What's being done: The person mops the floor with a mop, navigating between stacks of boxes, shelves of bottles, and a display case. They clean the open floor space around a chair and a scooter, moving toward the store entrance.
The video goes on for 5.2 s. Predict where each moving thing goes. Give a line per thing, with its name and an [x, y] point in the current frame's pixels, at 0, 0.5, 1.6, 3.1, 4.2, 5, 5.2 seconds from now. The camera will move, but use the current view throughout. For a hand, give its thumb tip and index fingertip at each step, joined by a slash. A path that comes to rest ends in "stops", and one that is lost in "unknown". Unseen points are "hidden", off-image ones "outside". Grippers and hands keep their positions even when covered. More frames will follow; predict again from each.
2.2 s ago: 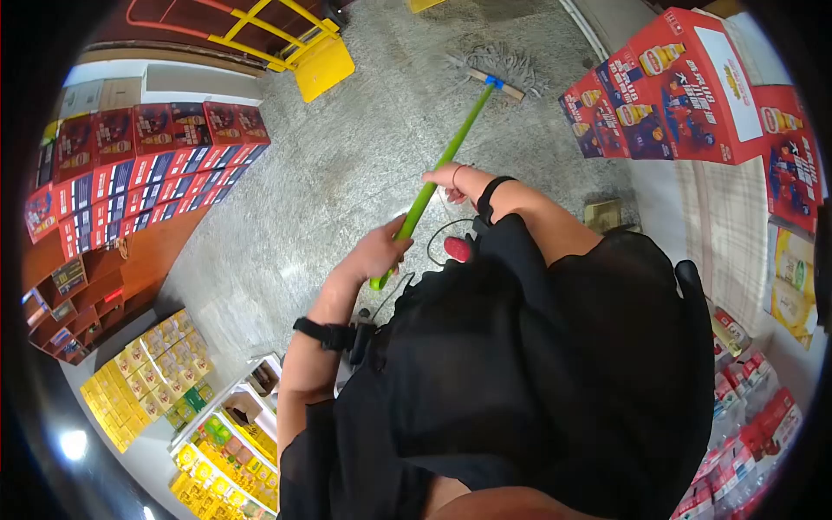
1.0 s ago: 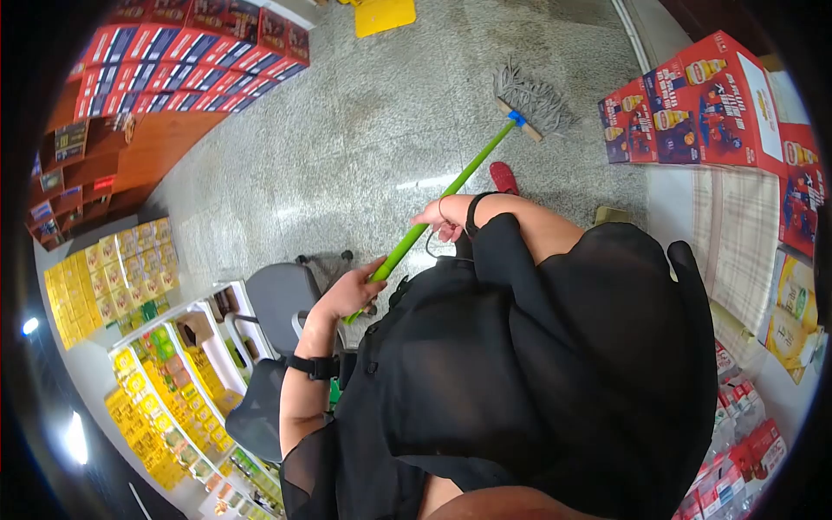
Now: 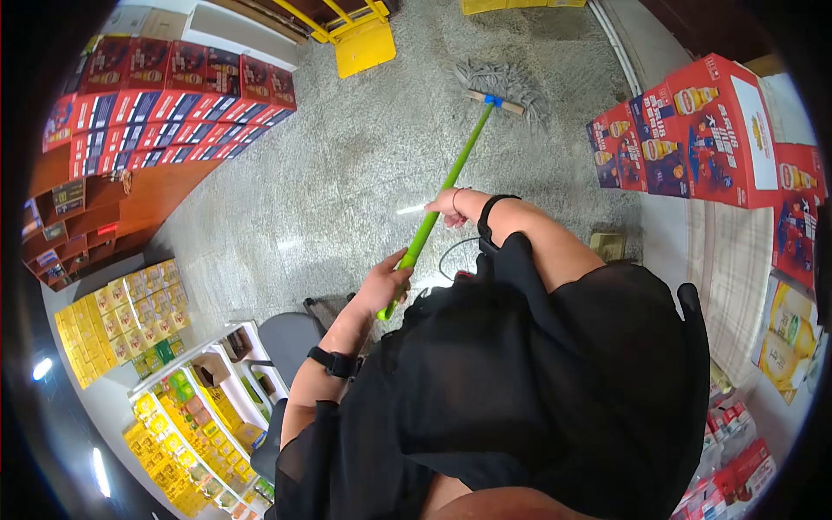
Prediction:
string mop with green handle: [458, 166] [439, 102] [433, 223] [417, 78] [454, 204] [428, 132] [445, 184]
left hand: [411, 272]/[408, 253] [413, 175]/[414, 170] [496, 270]/[492, 279] [460, 114]/[455, 119] [496, 241]/[488, 250] [473, 163]/[469, 167] [489, 216]/[486, 224]
right hand: [425, 208]/[439, 216] [416, 135]/[433, 149] [475, 337]/[483, 306] [453, 155]/[460, 128] [483, 295]/[491, 263] [459, 223]/[467, 194] [482, 302]/[492, 272]

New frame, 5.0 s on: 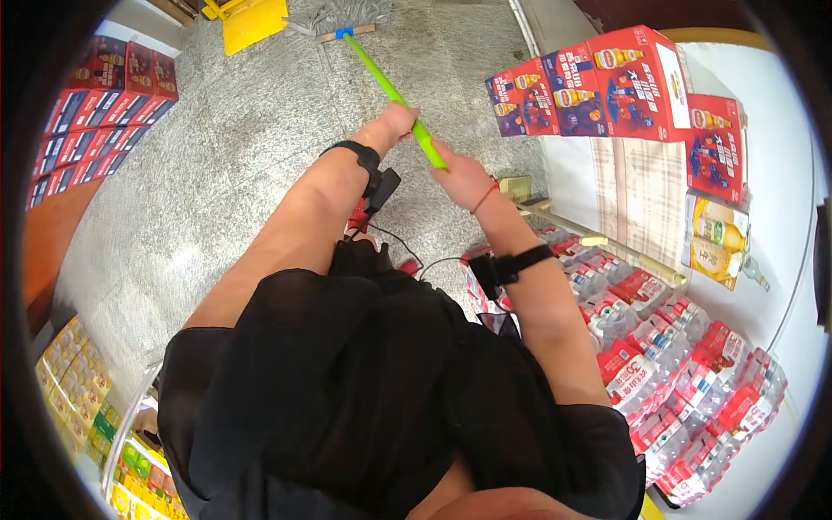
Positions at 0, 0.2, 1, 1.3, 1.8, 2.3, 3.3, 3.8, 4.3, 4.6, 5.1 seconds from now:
string mop with green handle: [380, 78] [403, 132] [488, 290] [488, 217] [468, 121] [432, 199] [290, 186] [215, 97] [256, 144] [321, 195] [322, 191]
left hand: [421, 111]/[413, 116] [442, 163]/[438, 173] [502, 317]/[492, 321] [501, 240]/[489, 248] [481, 151]/[466, 155] [457, 223]/[444, 225] [357, 199]/[349, 204] [262, 93]/[266, 103] [327, 170]/[318, 177] [405, 217]/[399, 225] [401, 193]/[395, 203]
right hand: [433, 169]/[435, 138] [469, 247]/[471, 215] [503, 384]/[511, 364] [501, 317]/[510, 293] [473, 215]/[484, 187] [468, 317]/[473, 284] [375, 285]/[366, 252] [253, 144]/[251, 117] [340, 240]/[328, 206] [441, 294]/[423, 263] [450, 267]/[427, 239]

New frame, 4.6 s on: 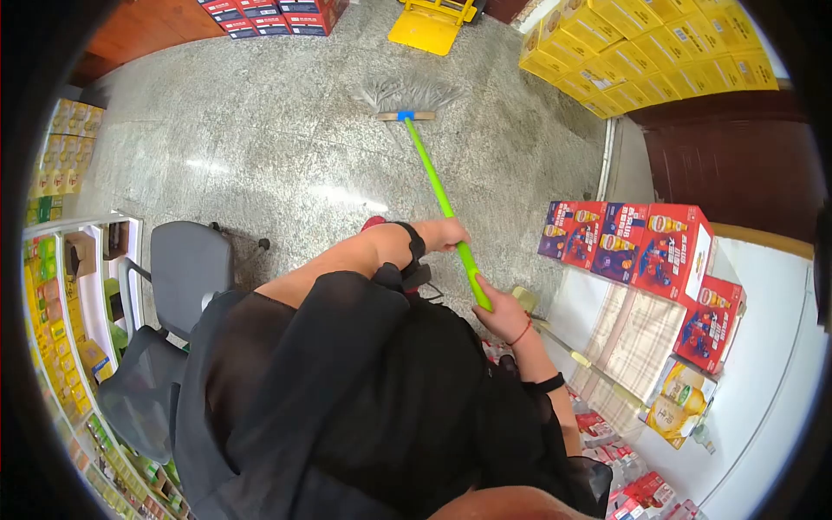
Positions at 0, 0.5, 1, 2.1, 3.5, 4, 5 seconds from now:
string mop with green handle: [433, 177] [436, 176] [396, 40] [449, 88] [505, 36] [501, 66] [439, 151]
left hand: [471, 241]/[461, 245] [479, 223]/[470, 228] [427, 74]/[423, 78] [491, 138]/[485, 143] [522, 74]/[509, 76] [525, 115]/[507, 114] [488, 193]/[479, 202]
right hand: [475, 308]/[479, 274] [496, 291]/[493, 259] [440, 93]/[439, 77] [522, 178]/[518, 151] [524, 77]/[529, 69] [524, 135]/[528, 118] [513, 251]/[506, 220]

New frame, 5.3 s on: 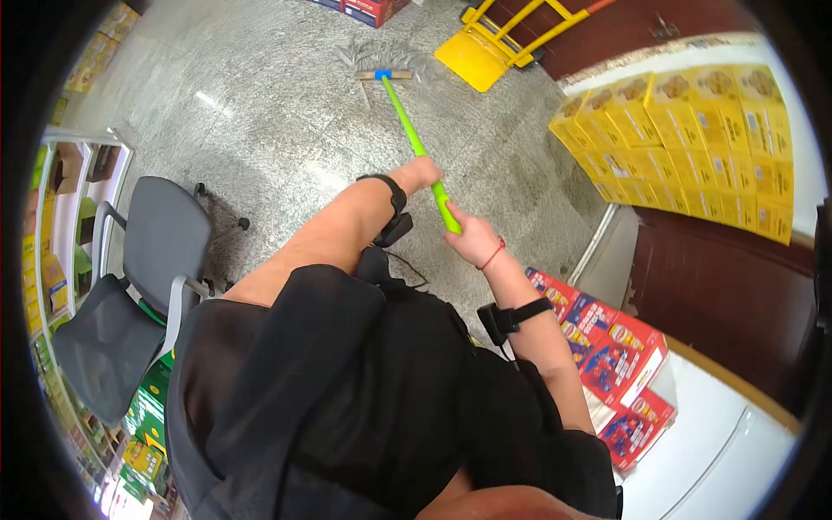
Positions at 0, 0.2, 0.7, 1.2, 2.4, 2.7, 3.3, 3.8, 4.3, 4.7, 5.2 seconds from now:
string mop with green handle: [408, 127] [389, 75] [380, 68] [399, 195] [303, 75] [282, 38] [320, 135] [368, 242] [282, 120] [231, 33] [228, 32]
left hand: [445, 178]/[429, 182] [418, 114]/[411, 119] [416, 110]/[400, 112] [457, 247]/[439, 257] [350, 103]/[349, 114] [323, 55]/[321, 62] [370, 161]/[364, 172] [429, 256]/[425, 264] [345, 132]/[342, 145] [274, 32]/[274, 43] [270, 34]/[272, 46]
right hand: [447, 237]/[449, 206] [423, 154]/[428, 127] [412, 145]/[417, 121] [469, 316]/[464, 286] [344, 141]/[349, 116] [308, 81]/[318, 63] [378, 232]/[379, 196] [469, 337]/[464, 306] [358, 189]/[354, 160] [254, 53]/[262, 37] [257, 57]/[264, 41]

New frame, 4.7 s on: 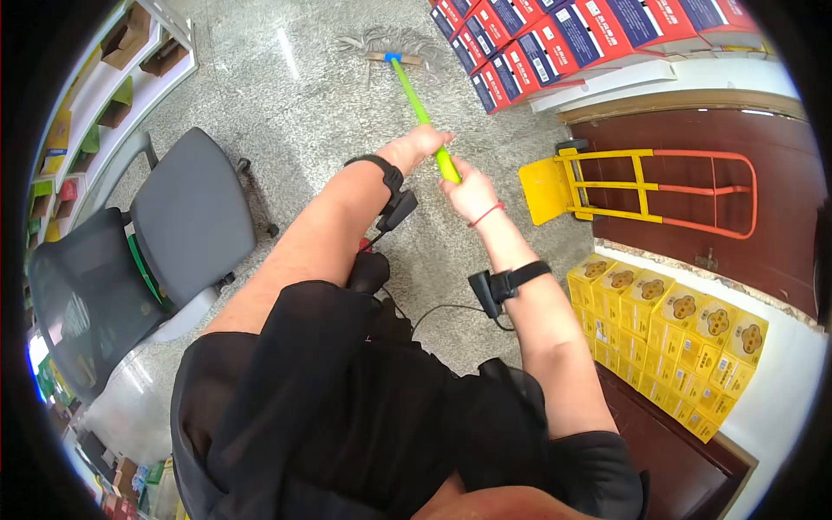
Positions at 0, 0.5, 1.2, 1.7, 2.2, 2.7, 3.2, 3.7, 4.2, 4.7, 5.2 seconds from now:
string mop with green handle: [415, 101] [410, 92] [420, 291] [419, 274] [408, 58] [408, 21] [415, 123] [429, 188] [404, 49] outside [391, 31]
left hand: [453, 138]/[441, 142] [449, 138]/[437, 145] [450, 337]/[441, 335] [458, 322]/[445, 324] [438, 110]/[431, 118] [433, 63]/[428, 69] [438, 183]/[432, 187] [461, 237]/[450, 243] [435, 92]/[424, 103] [427, 8]/[416, 17] [409, 83]/[394, 76]
right hand: [442, 183]/[452, 159] [437, 181]/[448, 157] [455, 408]/[466, 378] [460, 396]/[469, 368] [430, 145]/[441, 122] [421, 82]/[432, 65] [444, 242]/[456, 209] [480, 320]/[486, 285] [439, 132]/[447, 107] [415, 13]/[422, 3] [392, 109]/[400, 87]

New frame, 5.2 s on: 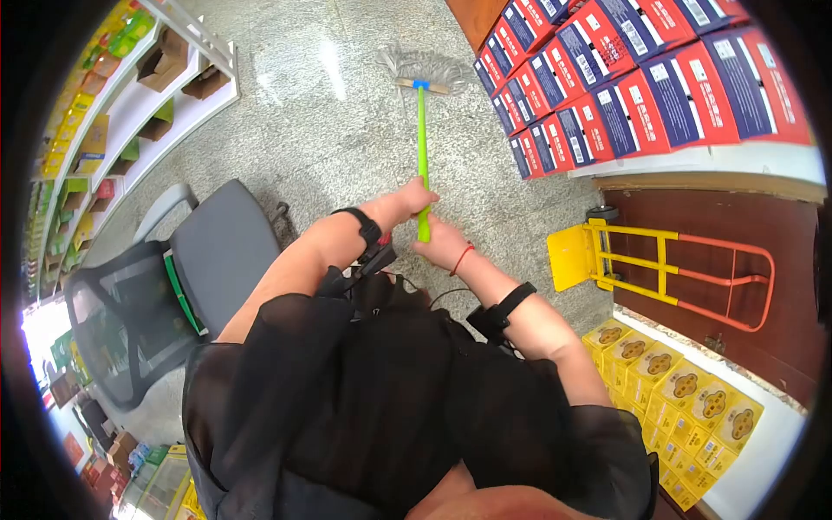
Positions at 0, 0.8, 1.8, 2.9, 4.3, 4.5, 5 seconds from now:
string mop with green handle: [422, 140] [404, 218] [405, 37] [382, 28] [335, 47] [331, 48] [342, 9]
left hand: [438, 197]/[425, 181] [374, 317]/[367, 288] [388, 75]/[390, 77] [325, 65]/[328, 67] [271, 119]/[272, 114] [269, 110]/[272, 107] [295, 35]/[298, 41]
right hand: [416, 243]/[427, 214] [368, 258]/[375, 274] [380, 72]/[384, 77] [334, 74]/[342, 86] [291, 104]/[306, 112] [290, 102]/[303, 112] [309, 43]/[314, 56]

